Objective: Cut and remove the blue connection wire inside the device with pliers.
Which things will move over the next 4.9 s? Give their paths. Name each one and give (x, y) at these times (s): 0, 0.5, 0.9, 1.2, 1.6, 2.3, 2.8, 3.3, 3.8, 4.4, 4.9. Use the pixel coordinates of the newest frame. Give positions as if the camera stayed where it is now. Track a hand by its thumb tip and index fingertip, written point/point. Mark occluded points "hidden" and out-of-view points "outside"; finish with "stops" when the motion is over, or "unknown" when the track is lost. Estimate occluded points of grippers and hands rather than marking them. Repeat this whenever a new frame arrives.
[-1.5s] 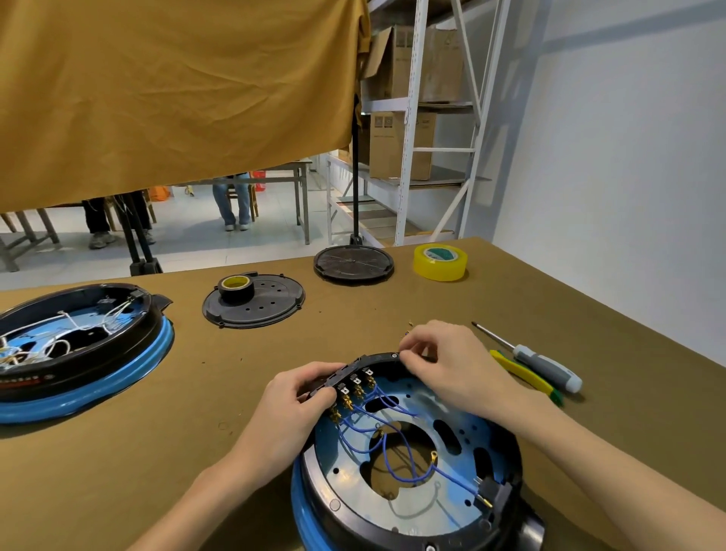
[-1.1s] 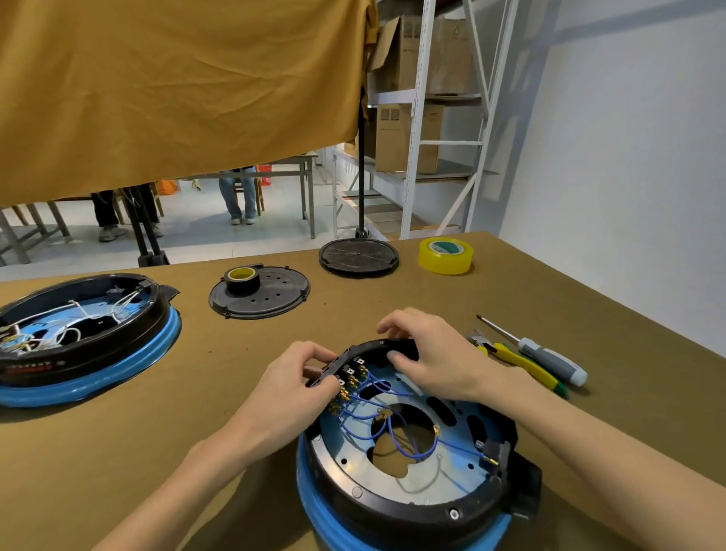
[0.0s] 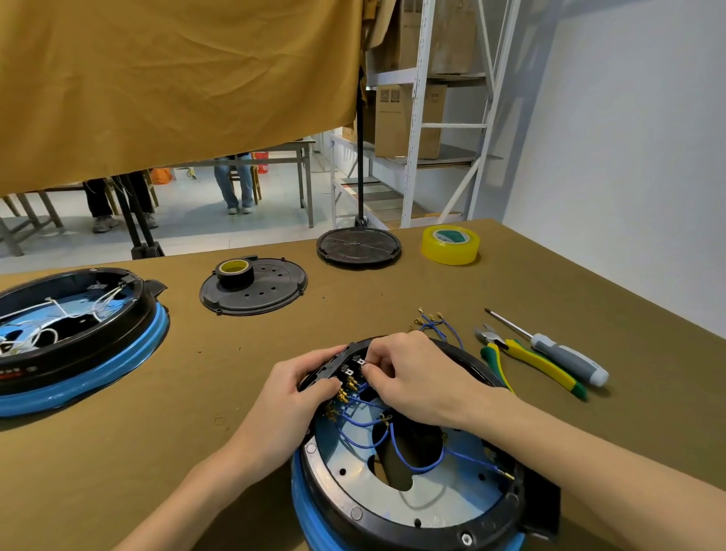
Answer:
right hand: (362, 361)/(372, 381) (363, 362)/(372, 383) (365, 362)/(373, 385) (367, 361)/(372, 383) (363, 364)/(376, 374) (354, 360)/(360, 364) (361, 363)/(365, 370) (358, 364)/(363, 366) (345, 374)/(351, 378) (356, 375)/(364, 390) (362, 382)/(372, 397)

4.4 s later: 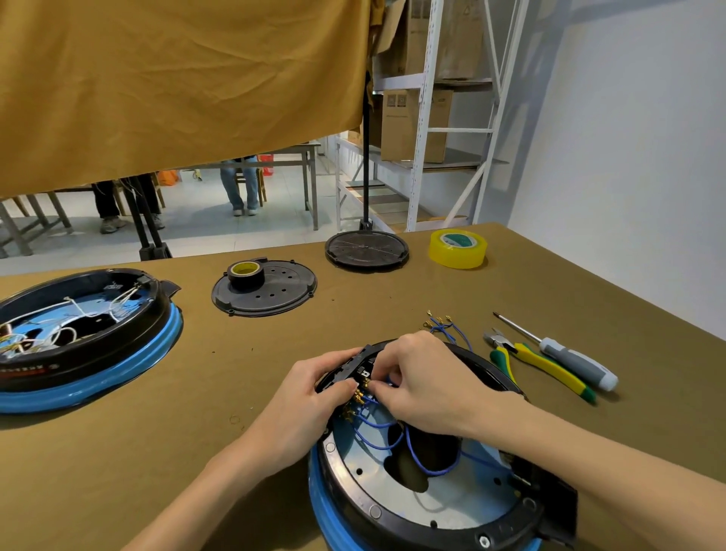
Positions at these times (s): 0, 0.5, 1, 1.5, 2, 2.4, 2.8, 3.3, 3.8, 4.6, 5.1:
short blue wire with brass terminals: hidden hidden (395, 387) (388, 396) (386, 400) (389, 401) (388, 402) (391, 402) (390, 403) (393, 398) (417, 349)
right hand: (369, 376)/(378, 391) (376, 383)/(385, 397) (391, 362)/(394, 371) (380, 363)/(386, 372) (383, 369)/(409, 385) (382, 370)/(411, 393) (382, 373)/(410, 394) (386, 373)/(408, 393) (385, 372)/(407, 394) (384, 366)/(412, 392) (404, 327)/(404, 332)

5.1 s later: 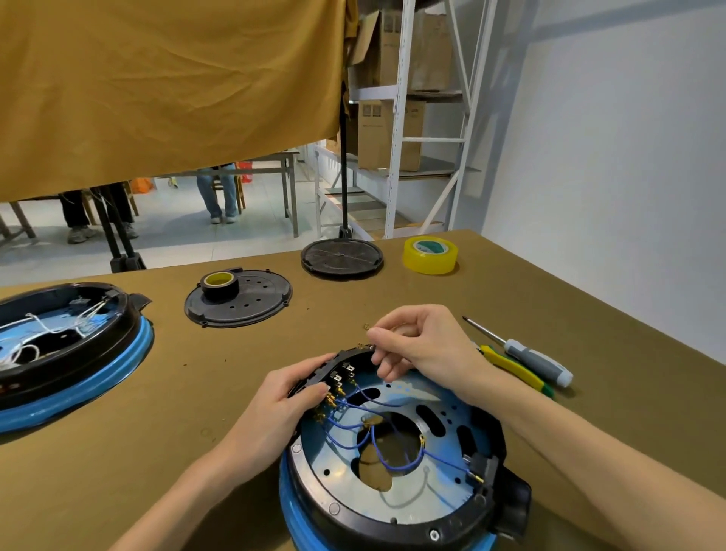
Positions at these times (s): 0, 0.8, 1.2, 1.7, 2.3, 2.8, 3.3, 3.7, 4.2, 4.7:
short blue wire with brass terminals: (383, 354) (408, 334) stops
left hand: (326, 380)/(342, 351) (324, 380)/(342, 353) (326, 376)/(341, 354) (315, 388)/(332, 356) (314, 388)/(333, 356) (314, 386)/(331, 354) (315, 387)/(333, 355) (315, 386)/(336, 357) (320, 382)/(344, 353) (320, 382)/(346, 353)
right hand: (371, 334)/(371, 339) (403, 328)/(405, 332) (349, 376)/(351, 386) (328, 393)/(336, 402) (336, 392)/(343, 406) (341, 390)/(349, 405) (333, 394)/(342, 403) (333, 389)/(361, 408) (338, 393)/(357, 409) (341, 392)/(362, 407)

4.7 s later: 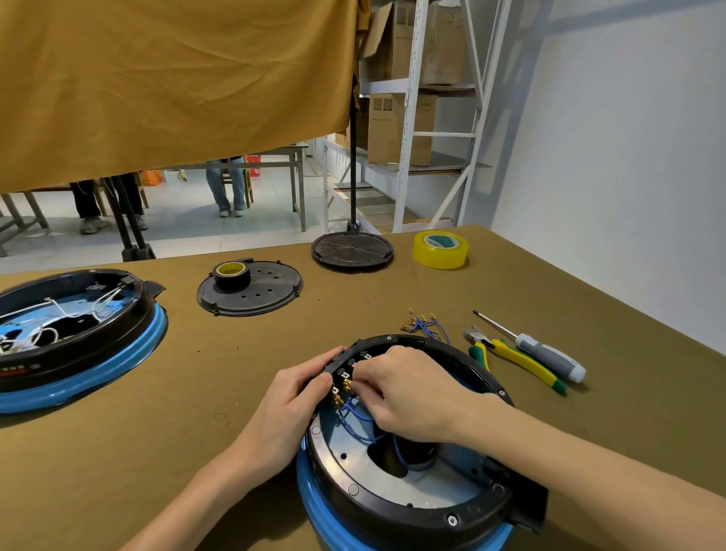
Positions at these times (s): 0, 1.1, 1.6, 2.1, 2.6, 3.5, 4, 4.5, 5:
short blue wire with brass terminals: (361, 414) (416, 371) (428, 325) hidden hidden hidden hidden hidden hidden
short blue wire with brass terminals: (357, 435) (357, 435) (357, 435) (357, 435) (344, 417) (340, 413) (394, 405) (427, 326) hidden
left hand: (334, 369)/(360, 341) (331, 371)/(345, 344) (332, 371)/(345, 343) (327, 366)/(344, 345) (311, 372)/(325, 369) (313, 372)/(329, 366) (318, 369)/(333, 354) (315, 367)/(335, 359) (316, 369)/(338, 354)
right hand: (354, 380)/(375, 395) (373, 311)/(372, 330) (418, 310)/(425, 320) (344, 341)/(378, 374) (335, 399)/(342, 402) (335, 403)/(343, 415) (352, 348)/(354, 360) (397, 290)/(400, 303) (391, 305)/(387, 313)

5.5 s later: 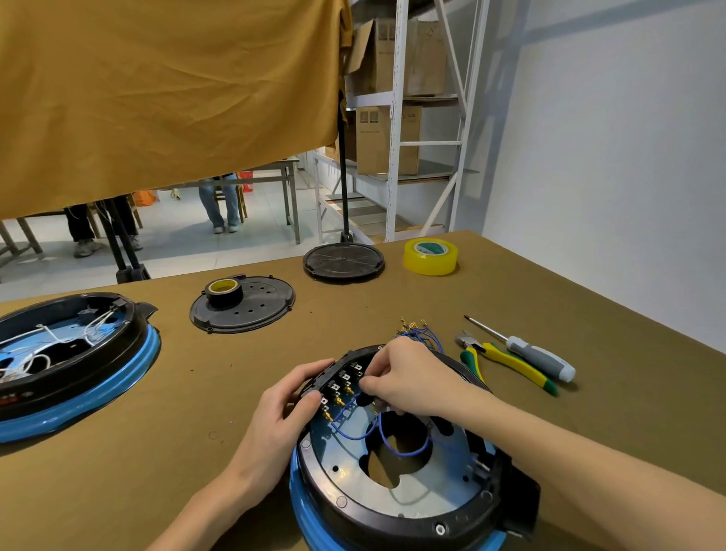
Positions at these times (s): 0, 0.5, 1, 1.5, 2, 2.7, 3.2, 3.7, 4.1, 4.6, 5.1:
long blue daisy-chained wire: (399, 453) (398, 458) (395, 461) (391, 456) (390, 465) (389, 473) (392, 478) (382, 475) (382, 481) (381, 494) (381, 478)
right hand: (364, 379)/(370, 395) (367, 381)/(372, 397) (374, 384)/(382, 398) (350, 377)/(356, 387) (348, 389)/(355, 401) (346, 384)/(350, 397) (350, 383)/(357, 395) (333, 386)/(347, 396) (334, 399)/(352, 414) (338, 398)/(354, 416) (321, 407)/(334, 417)

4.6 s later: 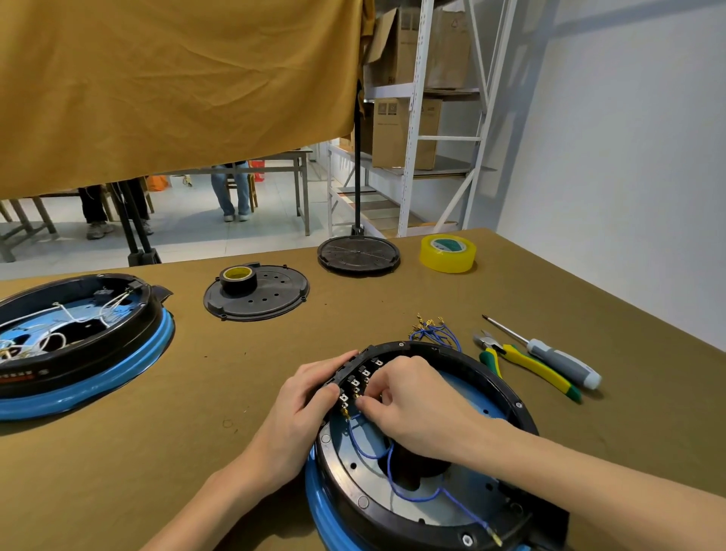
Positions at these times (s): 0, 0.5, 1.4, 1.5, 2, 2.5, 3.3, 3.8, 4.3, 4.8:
round black and blue appliance base: (424, 454) (422, 455) (424, 456) (423, 454) (422, 450) (424, 446) (420, 449) (408, 445) (399, 425) (409, 427)
long blue daisy-chained wire: (412, 498) (415, 479) (417, 505) (420, 493) (471, 308) (427, 335) hidden hidden hidden hidden
left hand: (338, 383)/(357, 352) (337, 383)/(358, 352) (337, 383)/(358, 351) (337, 382)/(359, 350) (339, 379)/(359, 350) (340, 380)/(360, 352) (339, 413)/(375, 422) (364, 417)/(363, 452) (391, 421)/(372, 451) (438, 478)/(414, 454)
right hand: (357, 393)/(373, 412) (341, 401)/(354, 412) (344, 415)/(359, 425) (349, 400)/(362, 411) (418, 240)/(419, 252) (405, 302)/(406, 300) (386, 336)/(376, 313) (415, 343)/(394, 327) (407, 328)/(395, 322) (495, 358)/(502, 362)

